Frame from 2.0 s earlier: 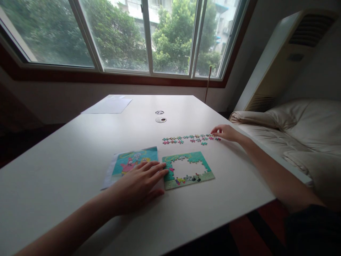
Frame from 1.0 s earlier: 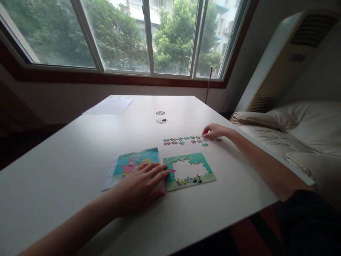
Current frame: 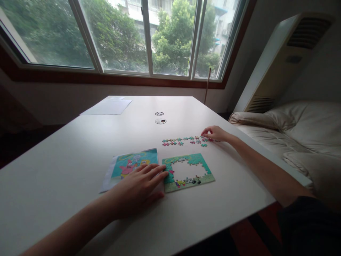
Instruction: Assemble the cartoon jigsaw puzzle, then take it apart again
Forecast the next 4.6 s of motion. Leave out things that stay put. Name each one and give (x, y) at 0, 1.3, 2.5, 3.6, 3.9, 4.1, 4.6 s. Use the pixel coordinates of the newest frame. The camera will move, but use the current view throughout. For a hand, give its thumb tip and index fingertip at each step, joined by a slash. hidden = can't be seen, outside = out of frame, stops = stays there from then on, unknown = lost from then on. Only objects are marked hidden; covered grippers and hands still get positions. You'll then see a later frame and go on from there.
teal jigsaw piece: (185, 139) (192, 146) (197, 157) (198, 158) (197, 157) (194, 156) (188, 164)
right hand: (203, 136)/(202, 136) (195, 148)/(192, 146) (196, 155)/(202, 156) (200, 165)/(196, 157) (198, 161)/(197, 160) (195, 156)/(194, 157) (188, 162)/(189, 163)

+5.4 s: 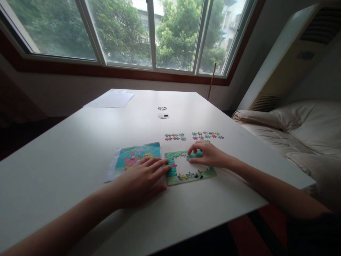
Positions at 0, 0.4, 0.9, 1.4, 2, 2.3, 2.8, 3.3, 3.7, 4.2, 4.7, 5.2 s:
right hand: (190, 162)/(189, 156) (190, 163)/(190, 156) (189, 162)/(188, 156) (196, 157)/(193, 153) (198, 158)/(194, 154) (197, 158)/(193, 153) (198, 158)/(192, 158) (200, 159)/(196, 154) stops

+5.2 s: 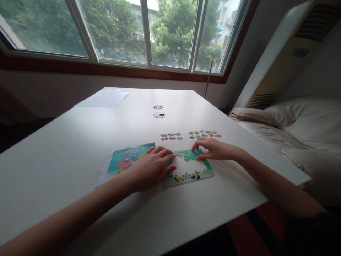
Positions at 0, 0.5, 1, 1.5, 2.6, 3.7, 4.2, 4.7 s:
right hand: (198, 160)/(194, 153) (198, 160)/(194, 154) (197, 160)/(194, 154) (197, 160)/(193, 153) (197, 160)/(193, 153) (210, 133)/(208, 133) (204, 132)/(203, 131) (201, 134)/(202, 130)

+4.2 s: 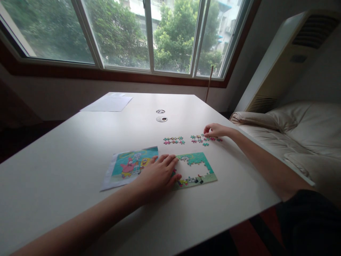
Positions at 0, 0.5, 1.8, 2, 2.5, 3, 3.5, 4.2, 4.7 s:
pale green patterned jigsaw piece: (205, 135) (204, 134) (187, 161) (186, 162) (186, 162) (184, 166) stops
left hand: (180, 175)/(179, 161) (180, 173)/(180, 161) (182, 174)/(186, 164) (182, 174)/(185, 163) (182, 175)/(185, 164) (165, 173)/(168, 165) (166, 186)/(175, 171) (166, 191)/(175, 177) (167, 192)/(175, 176)
right hand: (205, 136)/(205, 135) (203, 138)/(204, 134) (187, 160)/(187, 159) (188, 161)/(187, 160) (189, 159)/(188, 157) (209, 161)/(202, 154) (210, 166)/(202, 155) (210, 169)/(202, 156) (210, 170)/(202, 157)

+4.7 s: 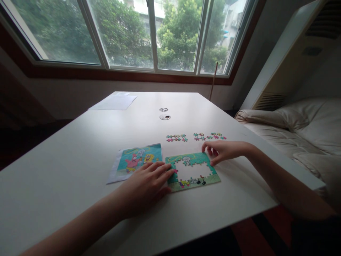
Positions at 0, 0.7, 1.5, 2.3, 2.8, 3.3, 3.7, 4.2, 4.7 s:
cartoon reference picture sheet: (137, 161) (135, 169) (137, 174) (137, 174) (136, 167) (137, 163) stops
left hand: (169, 187)/(177, 172) (169, 189)/(153, 166) (175, 200)/(158, 170) (173, 199)/(158, 170) (169, 185)/(156, 164) (166, 178)/(155, 160) (172, 186)/(169, 165) (175, 191)/(178, 182) (176, 191)/(179, 184)
right hand: (213, 167)/(204, 154) (212, 167)/(204, 155) (212, 166)/(204, 155) (212, 167)/(204, 155) (212, 167)/(204, 155) (213, 168)/(204, 155) (207, 140)/(205, 138) (203, 140)/(203, 138) (203, 140)/(203, 138)

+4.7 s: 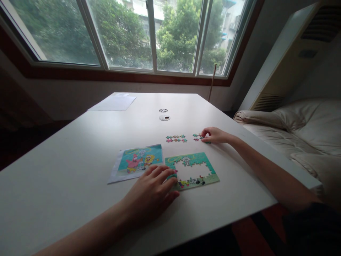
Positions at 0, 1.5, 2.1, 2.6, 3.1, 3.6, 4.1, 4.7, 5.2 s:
multicolored jigsaw piece: (202, 138) (190, 175) stops
left hand: (176, 191)/(179, 184) (177, 209)/(188, 188) (178, 209)/(189, 188) (178, 209)/(188, 188) (176, 202)/(183, 185) (173, 196)/(180, 177) (173, 195)/(177, 174) stops
right hand: (202, 141)/(202, 138) (191, 175)/(187, 173) (190, 175)/(187, 174) (190, 176)/(188, 174) (207, 145)/(206, 146) (211, 146)/(209, 143) (215, 146)/(208, 147) (214, 148)/(211, 145) (209, 150)/(211, 149)

